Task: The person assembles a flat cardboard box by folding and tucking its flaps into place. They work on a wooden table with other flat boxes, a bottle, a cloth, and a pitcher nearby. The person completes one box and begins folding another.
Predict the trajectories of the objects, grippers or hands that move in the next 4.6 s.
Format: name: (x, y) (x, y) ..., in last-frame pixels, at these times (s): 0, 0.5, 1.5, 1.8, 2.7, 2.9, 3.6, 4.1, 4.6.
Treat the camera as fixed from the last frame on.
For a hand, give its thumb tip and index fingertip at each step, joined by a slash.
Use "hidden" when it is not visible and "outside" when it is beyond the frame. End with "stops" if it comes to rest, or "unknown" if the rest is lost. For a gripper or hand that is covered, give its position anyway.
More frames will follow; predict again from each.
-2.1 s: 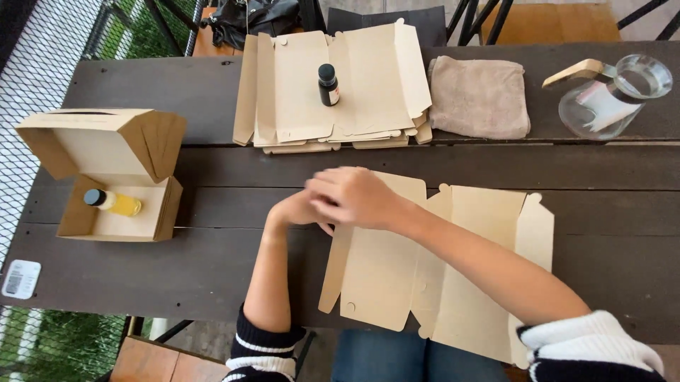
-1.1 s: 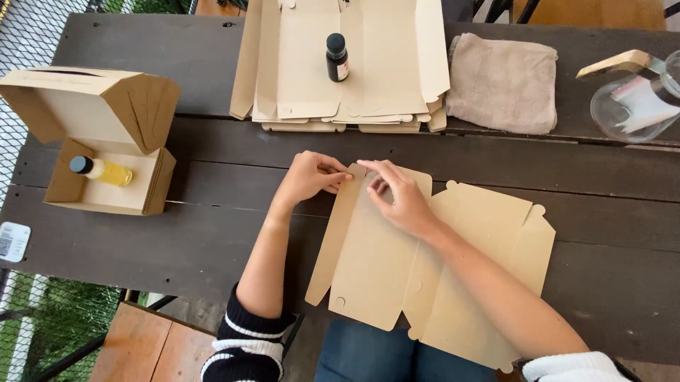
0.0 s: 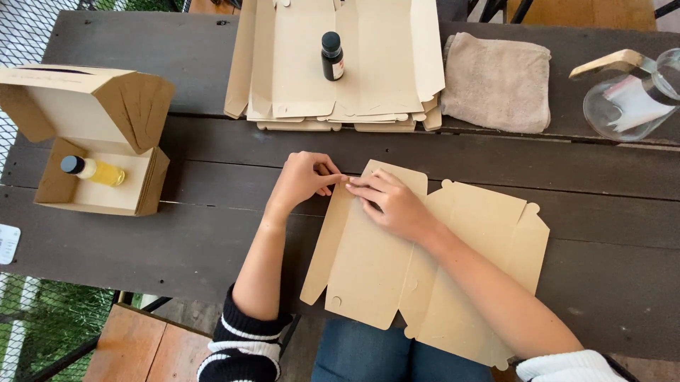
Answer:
left hand: (341, 179)/(339, 177) (339, 183)/(325, 180) (339, 194)/(327, 184) stops
right hand: (363, 197)/(354, 194) (357, 198)/(352, 195) (354, 194)/(346, 185) (349, 195)/(342, 185) (359, 190)/(349, 184) (356, 190)/(345, 184) (366, 190)/(355, 186) (366, 192)/(356, 189) (354, 191)/(347, 188)

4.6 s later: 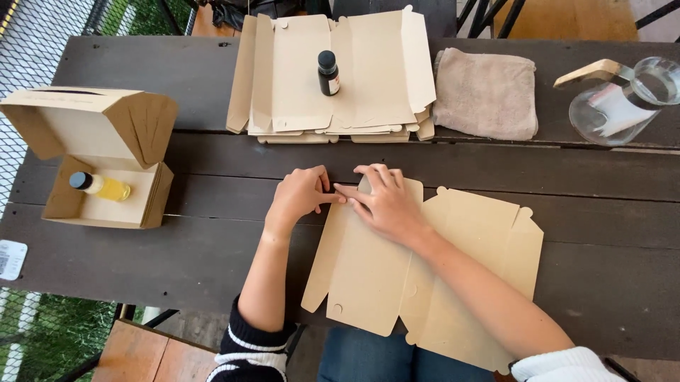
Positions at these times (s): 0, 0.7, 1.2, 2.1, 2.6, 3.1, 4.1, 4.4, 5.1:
left hand: (340, 202)/(326, 194) (338, 202)/(326, 194) (341, 202)/(326, 193) (339, 202)/(327, 194) (340, 202)/(327, 193) (339, 203)/(326, 194) (339, 203)/(334, 193) (348, 203)/(344, 183) (353, 194)/(356, 178)
right hand: (352, 199)/(345, 197) (370, 199)/(360, 197) (355, 201)/(345, 197) (368, 197)/(359, 197) (353, 202)/(345, 197) (367, 199)/(358, 198) (364, 195)/(358, 195) (367, 195)/(358, 189) (364, 194)/(359, 176)

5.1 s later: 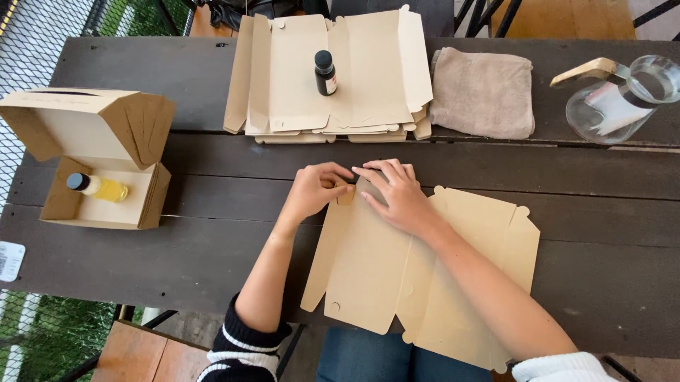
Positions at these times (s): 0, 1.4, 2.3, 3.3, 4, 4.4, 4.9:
flat brown cardboard box blank: (419, 265) (421, 266) (419, 266) (419, 265) (419, 266) (420, 266) (410, 254)
left hand: (350, 193)/(353, 177) (344, 189)/(346, 168) (343, 190)/(343, 171) (356, 191)/(349, 176) (350, 191)/(347, 176) (350, 191)/(346, 177) (338, 181)/(328, 177)
right hand: (362, 193)/(357, 174) (369, 190)/(363, 168) (367, 189)/(362, 169) (367, 189)/(361, 170) (367, 189)/(361, 170) (382, 187)/(376, 155) (506, 245)/(531, 231)

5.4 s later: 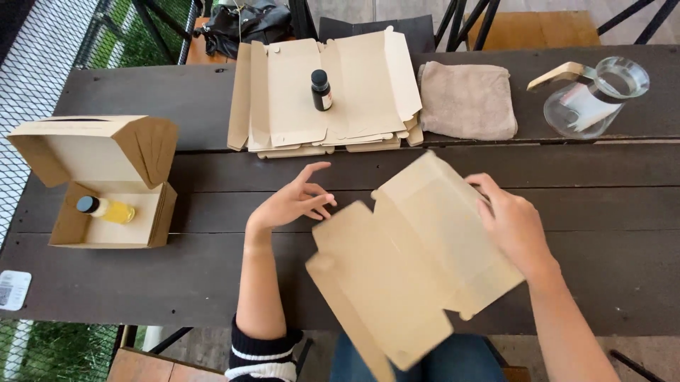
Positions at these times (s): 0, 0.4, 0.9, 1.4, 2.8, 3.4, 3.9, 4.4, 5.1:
left hand: (331, 199)/(330, 166) (350, 178)/(350, 157) (371, 191)/(372, 186) (371, 195)/(373, 186) (379, 209)/(373, 182) (377, 202)/(369, 182) (379, 203)/(374, 178) (379, 204)/(373, 178) (375, 204)/(372, 171)
right hand: (481, 207)/(469, 185) (413, 184)/(396, 179) (396, 202)/(390, 193) (380, 210)/(375, 187) (448, 204)/(444, 180) (390, 214)/(379, 183) (428, 215)/(421, 184) (423, 212)/(444, 181) (355, 221)/(378, 183)

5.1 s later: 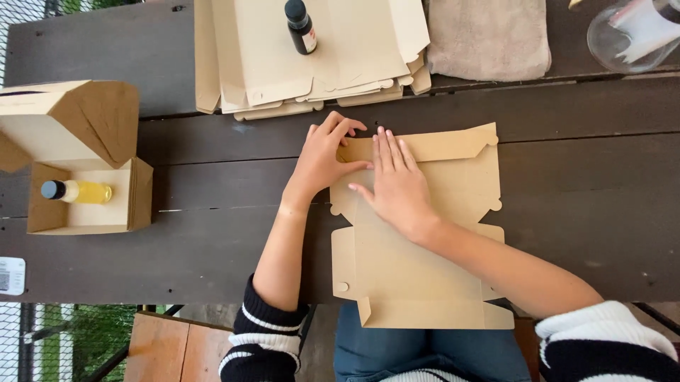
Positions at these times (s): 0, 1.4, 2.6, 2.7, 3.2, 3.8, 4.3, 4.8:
flat brown cardboard box blank: (415, 227) (415, 228) (419, 231) (419, 230) (417, 232) (415, 230) (409, 235) (397, 228)
left hand: (371, 169)/(366, 130) (373, 150)/(367, 145) (374, 148)/(373, 149) (374, 147)/(374, 149) (376, 150)/(375, 149) (373, 149)/(373, 148) (370, 148)/(370, 149) (358, 144)/(356, 146)
right hand: (350, 188)/(375, 142) (456, 140)/(458, 138) (430, 133)/(436, 144) (429, 134)/(435, 144) (414, 139)/(420, 144) (386, 141)/(393, 144) (400, 144)/(411, 146) (446, 141)/(455, 147)

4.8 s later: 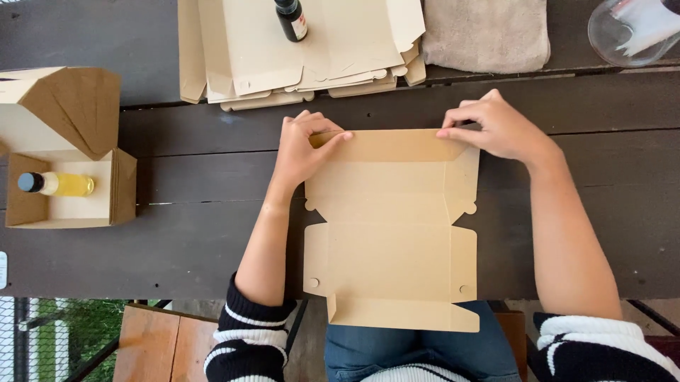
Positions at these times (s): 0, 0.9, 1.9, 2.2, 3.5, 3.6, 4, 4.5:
flat brown cardboard box blank: (390, 225) (399, 220) (401, 215) (397, 215) (399, 227) (399, 227) (399, 230) (398, 211)
left hand: (351, 137)/(348, 140) (343, 135)/(330, 115) (362, 140)/(364, 118) (416, 172)/(412, 129) (337, 136)/(329, 132) (338, 132)/(328, 130) (340, 133)/(334, 131) (357, 135)/(346, 132)
right hand: (441, 135)/(451, 141) (385, 158)/(362, 144) (427, 162)/(414, 131) (425, 161)/(412, 131) (447, 126)/(445, 125) (459, 123)/(465, 126) (462, 126)/(472, 121) (472, 120)/(483, 105)

